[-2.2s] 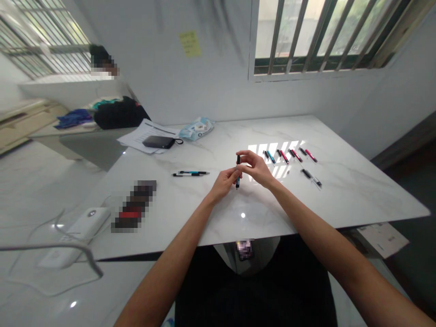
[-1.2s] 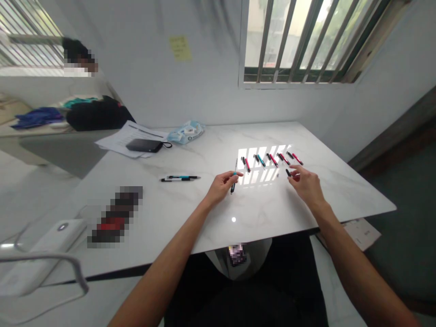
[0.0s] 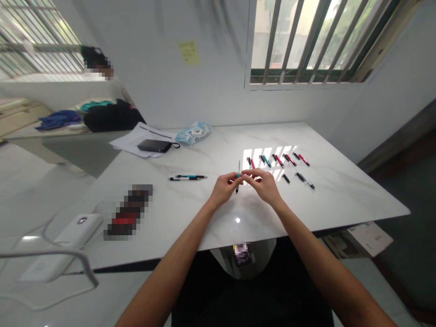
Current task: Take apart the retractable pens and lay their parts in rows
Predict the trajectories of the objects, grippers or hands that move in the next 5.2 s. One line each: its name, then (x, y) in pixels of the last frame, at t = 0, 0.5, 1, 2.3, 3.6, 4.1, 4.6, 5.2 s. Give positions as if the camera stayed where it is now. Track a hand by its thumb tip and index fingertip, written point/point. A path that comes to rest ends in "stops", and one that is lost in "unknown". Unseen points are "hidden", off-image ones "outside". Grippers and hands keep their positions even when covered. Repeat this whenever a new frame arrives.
teal retractable pen: (238, 182) (236, 181) (226, 176) (228, 177) (235, 182) (238, 182) (237, 182) (245, 187)
thin pen ink refill: (239, 168) (249, 171) (244, 181) (291, 185) stops
left hand: (246, 178)/(246, 182) (244, 180)/(247, 179) (241, 174)/(240, 171) (243, 177)/(239, 176) (252, 187)/(249, 178) (252, 187)/(250, 179) (243, 175)/(245, 174) (246, 178)/(244, 175)
right hand: (243, 176)/(241, 175) (256, 165)/(253, 165) (243, 179)/(241, 179) (292, 180)/(289, 181) (251, 192)/(242, 185) (255, 191)/(245, 185) (289, 181)/(283, 175) (281, 187)/(276, 183)

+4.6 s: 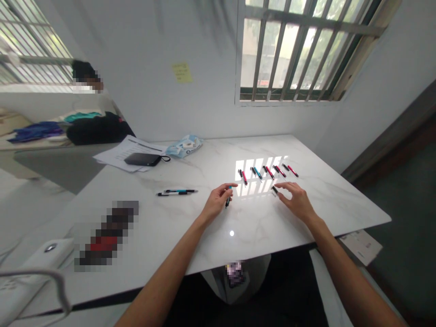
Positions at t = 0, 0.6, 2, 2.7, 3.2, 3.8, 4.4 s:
teal retractable pen: (229, 197) (237, 202) (237, 205) (247, 198) (263, 188) (283, 191) (282, 192)
left hand: (234, 190)/(237, 188) (237, 193)/(236, 189) (239, 195)/(238, 191) (241, 198)/(238, 196) (244, 205)/(244, 200) (264, 202)/(264, 203) (275, 197)/(277, 192)
right hand: (280, 193)/(274, 187) (273, 200)/(268, 196) (275, 189)/(274, 190) (251, 199)/(251, 196) (269, 190)/(270, 188) (287, 197)/(286, 196) (286, 196)/(284, 196)

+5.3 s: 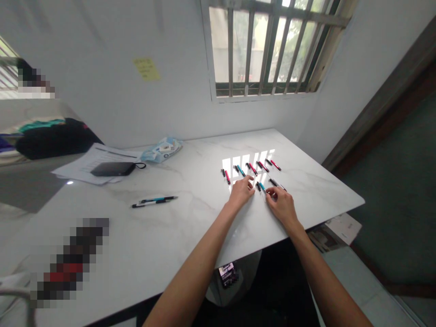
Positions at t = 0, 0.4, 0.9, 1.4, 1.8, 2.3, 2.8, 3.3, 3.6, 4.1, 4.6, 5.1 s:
teal retractable pen: (159, 199) (159, 199) (159, 199) (157, 199) (155, 193) (200, 182) (210, 187) (209, 188) (214, 193) (216, 196) (212, 191) (215, 193)
left hand: (253, 191)/(256, 182) (258, 194)/(260, 185) (257, 195)/(259, 188) (168, 201)/(170, 197) (172, 190)/(176, 186) (203, 183)/(207, 173) (214, 189)/(215, 188) (212, 183)/(215, 192) (217, 185)/(220, 196) (226, 194)/(224, 201) (217, 187)/(219, 197) (223, 192)/(224, 186)
right hand: (267, 194)/(266, 193) (266, 197)/(265, 192) (268, 196)/(266, 191) (269, 195)/(267, 192) (270, 194)/(269, 193) (222, 176)/(234, 188) (219, 172)/(228, 185) (216, 176)/(219, 180) (222, 180)/(224, 181) (221, 181)/(237, 189) (239, 180)/(240, 180) (239, 188)/(241, 184)

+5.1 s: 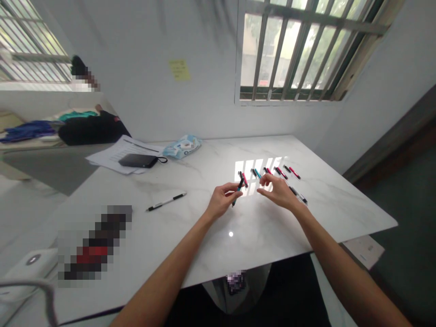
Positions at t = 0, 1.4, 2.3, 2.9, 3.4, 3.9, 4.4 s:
teal retractable pen: (237, 193) (245, 200) (245, 201) (245, 203) (244, 203) (247, 203) (241, 192)
black rubber pen grip: hidden (249, 190) (250, 190) (257, 173) (269, 187) (264, 192) (266, 195)
left hand: (244, 193)/(244, 187) (249, 199)/(248, 198) (250, 201)/(249, 199) (250, 201)/(248, 199) (250, 200)/(248, 197) (252, 201)/(249, 199) (244, 195)/(245, 196)
right hand: (258, 190)/(260, 186) (248, 193)/(244, 182) (249, 194)/(244, 179) (255, 177)/(256, 162) (269, 190)/(266, 183) (262, 190)/(261, 186) (260, 185)/(258, 184)

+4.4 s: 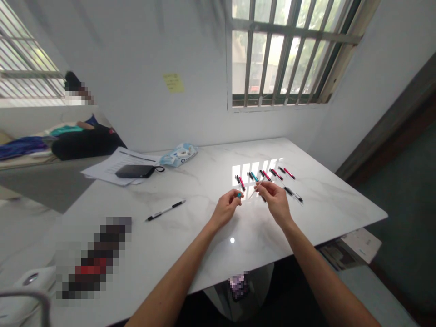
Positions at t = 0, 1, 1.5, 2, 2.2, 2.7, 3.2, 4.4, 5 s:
teal retractable pen: (239, 195) (225, 194) (229, 196) (230, 198) (232, 198) (235, 202) (231, 197) (240, 199) (247, 200)
thin pen ink refill: (252, 193) (261, 203) (268, 204) hidden hidden hidden hidden hidden hidden
left hand: (242, 198)/(243, 199) (241, 195)/(236, 187) (244, 198)/(239, 188) (245, 200)/(241, 189) (246, 201)/(242, 189) (249, 206)/(247, 193) (244, 200)/(242, 188) (239, 193)/(235, 190) (243, 194)/(239, 195)
right hand: (257, 187)/(255, 187) (258, 206)/(257, 203) (268, 200)/(264, 199) (268, 207)/(262, 197) (271, 206)/(263, 197) (248, 207)/(241, 203) (253, 204)/(246, 198) (257, 202)/(251, 200) (251, 206)/(250, 201)

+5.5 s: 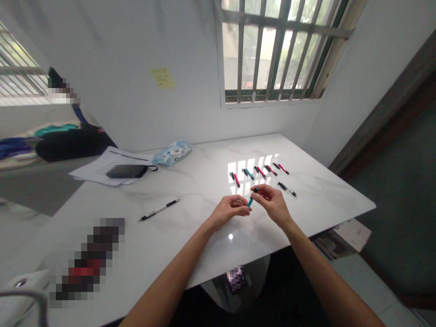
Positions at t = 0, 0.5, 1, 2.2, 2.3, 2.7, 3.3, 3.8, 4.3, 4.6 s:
teal retractable pen: (251, 200) (271, 191) (265, 195) (265, 196) (265, 196) (265, 196) (265, 196) (265, 196) (265, 196) hidden
black and white retractable pen: (159, 210) (159, 210) (159, 210) (159, 210) (159, 210) (161, 208) (219, 197) (217, 197) stops
left hand: (251, 209)/(248, 207) (252, 210)/(247, 208) (254, 205)/(256, 205) (214, 193)/(214, 187) (192, 194)/(191, 186) (168, 205)/(166, 205) (221, 198)/(222, 196) (218, 196)/(220, 200) stops
right hand: (252, 194)/(251, 192) (275, 193)/(275, 193) (270, 201)/(268, 197) (267, 195)/(267, 195) (266, 194)/(265, 196) (222, 202)/(221, 205) (226, 185)/(233, 200) (224, 190)/(227, 196) (226, 188)/(225, 188) (243, 186)/(240, 186)

